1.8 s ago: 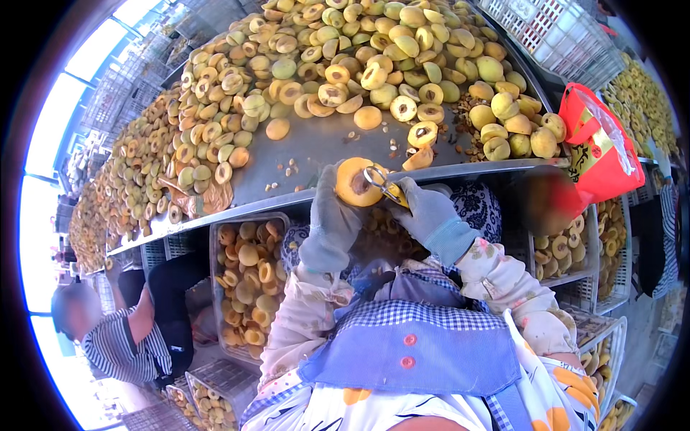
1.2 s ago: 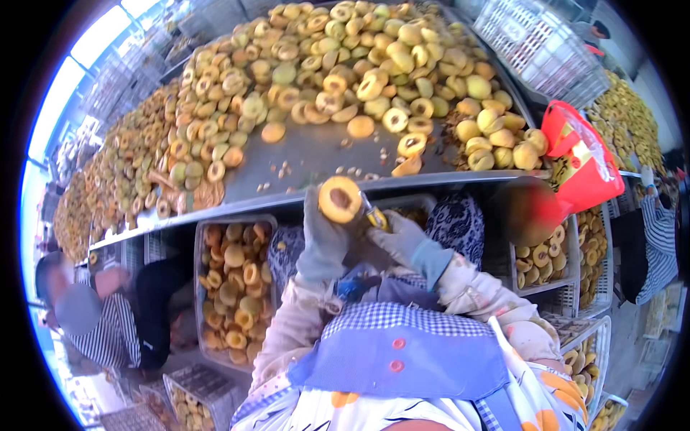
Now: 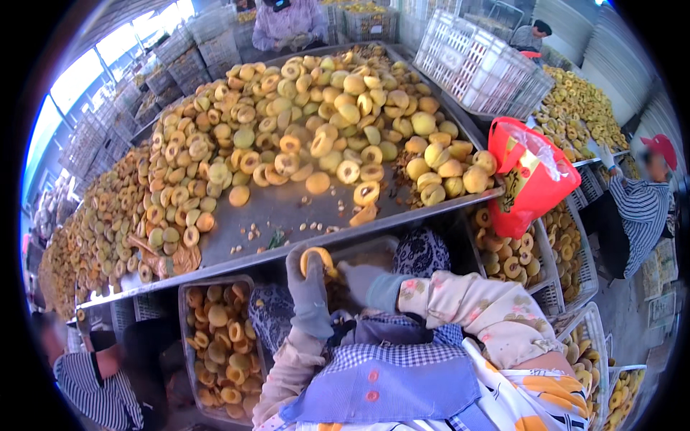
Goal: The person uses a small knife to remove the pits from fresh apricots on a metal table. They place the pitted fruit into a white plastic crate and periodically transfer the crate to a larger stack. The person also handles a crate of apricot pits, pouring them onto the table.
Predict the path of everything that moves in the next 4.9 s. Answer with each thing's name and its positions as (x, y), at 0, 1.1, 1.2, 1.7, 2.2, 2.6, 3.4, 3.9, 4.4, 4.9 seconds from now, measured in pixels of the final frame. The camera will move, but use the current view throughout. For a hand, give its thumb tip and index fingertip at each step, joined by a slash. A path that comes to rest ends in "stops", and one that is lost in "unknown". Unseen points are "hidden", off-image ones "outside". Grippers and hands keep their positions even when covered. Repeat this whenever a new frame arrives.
yellow-handled pitting knife: (344, 270) (347, 290) (355, 286) (368, 284) (358, 290) (351, 289) (326, 264) (326, 281) (331, 275) (308, 278)
orange apricot half: (317, 262) (336, 278) (344, 273) (252, 277) hidden hidden hidden hidden hidden hidden
round orange apricot half: (239, 195) (239, 195) (239, 195) (239, 195) (239, 195) (240, 184) (305, 252) (312, 261) (312, 257) (279, 280)
left hand: (314, 256)/(308, 248) (345, 273)/(348, 261) (346, 259)/(350, 252) (242, 276)/(236, 271) (194, 271)/(188, 265) (260, 196)/(246, 186) (281, 242)/(291, 233) (302, 249)/(303, 245) (292, 246)/(301, 243) (250, 267)/(270, 262)
right hand: (341, 283)/(343, 272) (356, 303)/(363, 306) (362, 293)/(371, 292) (379, 293)/(379, 278) (359, 304)/(367, 292) (351, 301)/(359, 294) (330, 282)/(333, 264) (331, 305)/(330, 298) (340, 296)/(340, 292) (322, 288)/(319, 272)

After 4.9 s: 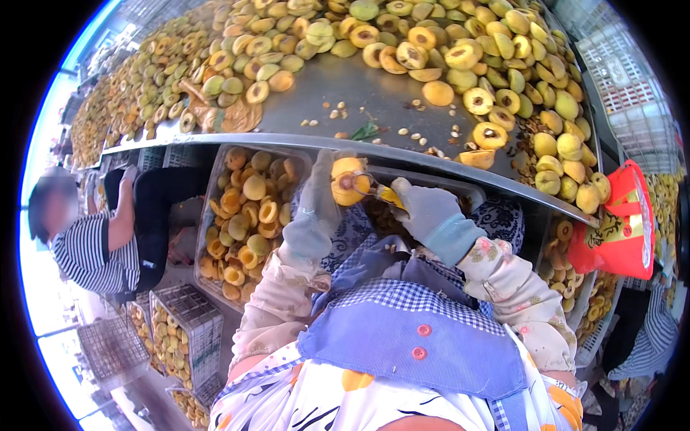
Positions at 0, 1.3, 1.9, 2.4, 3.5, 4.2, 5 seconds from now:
yellow-handled pitting knife: (384, 193) (426, 221) (440, 160) hidden (439, 228) (443, 230) (425, 229)
pale yellow apricot half: (411, 55) (410, 55) (418, 145) (425, 169) (430, 200) (448, 202) hidden
left hand: (319, 152)/(346, 154) (413, 60)/(395, 48) (393, 114)/(416, 122) (399, 147)/(412, 141) (439, 202)/(449, 194) (451, 187)/(454, 187) (243, 214)/(231, 207)
right hand: (395, 211)/(400, 191) (426, 233)/(432, 226) (442, 182)/(453, 164) (431, 202)/(435, 190) (438, 251)/(440, 258) (449, 254)/(456, 253) (423, 246)/(433, 233)

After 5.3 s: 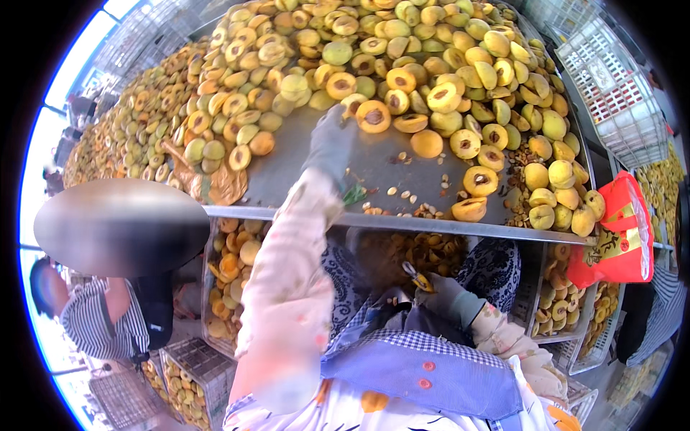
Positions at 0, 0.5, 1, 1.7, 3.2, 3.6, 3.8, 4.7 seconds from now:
yellow-handled pitting knife: (418, 278) (431, 225) (435, 254) (413, 268) (417, 266) (436, 276) (430, 274) (437, 239)
large orange apricot half: (373, 116) (385, 180) (395, 245) (401, 258) (403, 245) hidden hidden hidden
yellow-orange apricot half: (411, 123) (411, 123) (411, 123) (411, 123) (411, 123) (411, 123) (411, 123) (410, 216)
left hand: (356, 125)/(345, 108) (367, 163)/(377, 161) (370, 227)/(400, 221) (384, 242)/(399, 237) (379, 220)/(390, 216) (250, 235)/(241, 229) (251, 218)/(237, 210) (387, 193)/(410, 191)
right hand: (418, 293)/(426, 282) (423, 248)/(425, 231) (435, 269)/(444, 246) (414, 294)/(425, 264) (414, 289)/(415, 276) (437, 289)/(445, 274) (429, 288)/(439, 273) (435, 258)/(448, 236)

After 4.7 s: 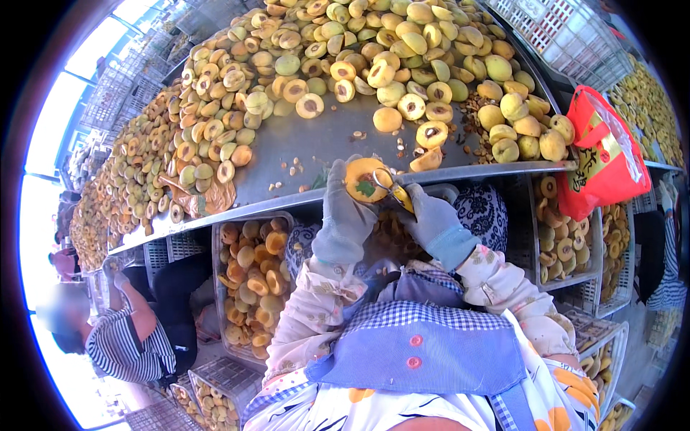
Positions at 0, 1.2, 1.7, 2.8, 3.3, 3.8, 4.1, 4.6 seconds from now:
yellow-handled pitting knife: (398, 194) (392, 247) (405, 246) (392, 201) (384, 221) (390, 234) (398, 215) (430, 231)
yellow-orange apricot half: (367, 180) (382, 226) hidden hidden hidden hidden hidden hidden
pale apricot half: (309, 106) (309, 106) (309, 106) (367, 191) (361, 207) (376, 208) (379, 179) hidden
left hand: (338, 164)/(360, 158) (381, 212)/(384, 207) (240, 224)/(232, 217) (343, 174)/(359, 167) (345, 200)/(349, 191) (391, 209)/(389, 201) (382, 169)/(380, 162) (239, 272)/(239, 260)
right hand: (401, 211)/(408, 189) (401, 263)/(414, 259) (411, 257)/(418, 245) (395, 219)/(402, 192) (388, 245)/(384, 216) (401, 257)/(407, 254) (408, 229)/(422, 228) (436, 244)/(438, 229)

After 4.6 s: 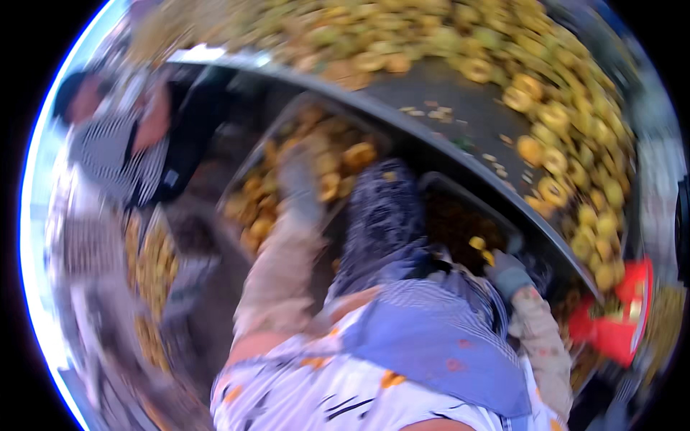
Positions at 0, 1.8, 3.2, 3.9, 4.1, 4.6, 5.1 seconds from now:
yellow-handled pitting knife: (485, 254) (496, 232) (463, 242) (495, 207) (485, 219) (496, 249) (463, 250)
round orange apricot half: (529, 150) (502, 206) hidden hidden hidden hidden hidden
small yellow apricot half: (516, 99) (516, 99) (518, 95) (509, 190) (509, 205) (505, 225) hidden
left hand: (304, 156)/(312, 146) (511, 195)/(504, 192) (499, 98)/(502, 86) (485, 149)/(495, 166) (493, 162)/(493, 171) (503, 191)/(504, 201) (405, 126)/(404, 110)
right hand: (483, 268)/(490, 258) (484, 256)/(480, 248) (461, 253)/(466, 251) (490, 221)/(501, 211) (478, 234)/(488, 223) (493, 267)/(494, 276) (466, 263)/(469, 259)

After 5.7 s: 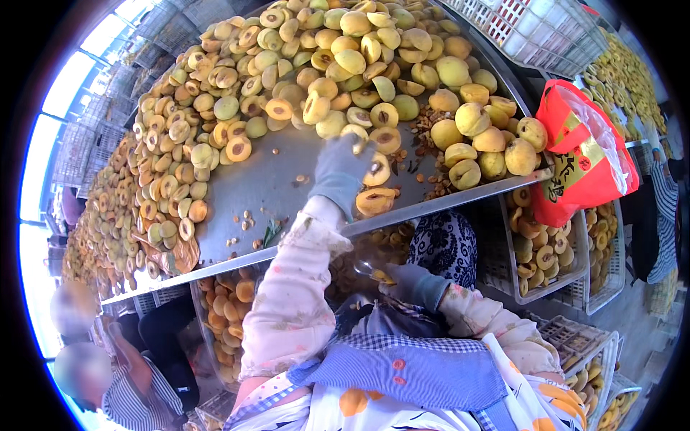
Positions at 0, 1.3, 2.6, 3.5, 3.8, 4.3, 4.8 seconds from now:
yellow-handled pitting knife: (377, 275) (336, 280) (321, 297) (324, 274) (315, 276) (334, 292) (330, 302)
yellow apricot half with dark center: (354, 139) (311, 282) (300, 279) (306, 262) (300, 264) (321, 274) (321, 278)
left hand: (366, 152)/(358, 136) (280, 263)/(304, 259) (312, 263)/(308, 253) (274, 250)/(298, 237) (276, 249)/(295, 240) (309, 252)/(320, 250) (302, 256)/(317, 246)
right hand: (380, 288)/(387, 278) (351, 300)/(349, 272) (336, 318)/(338, 315) (335, 301)/(340, 289) (332, 304)/(338, 301) (345, 319)/(351, 318) (341, 322)/(347, 320)

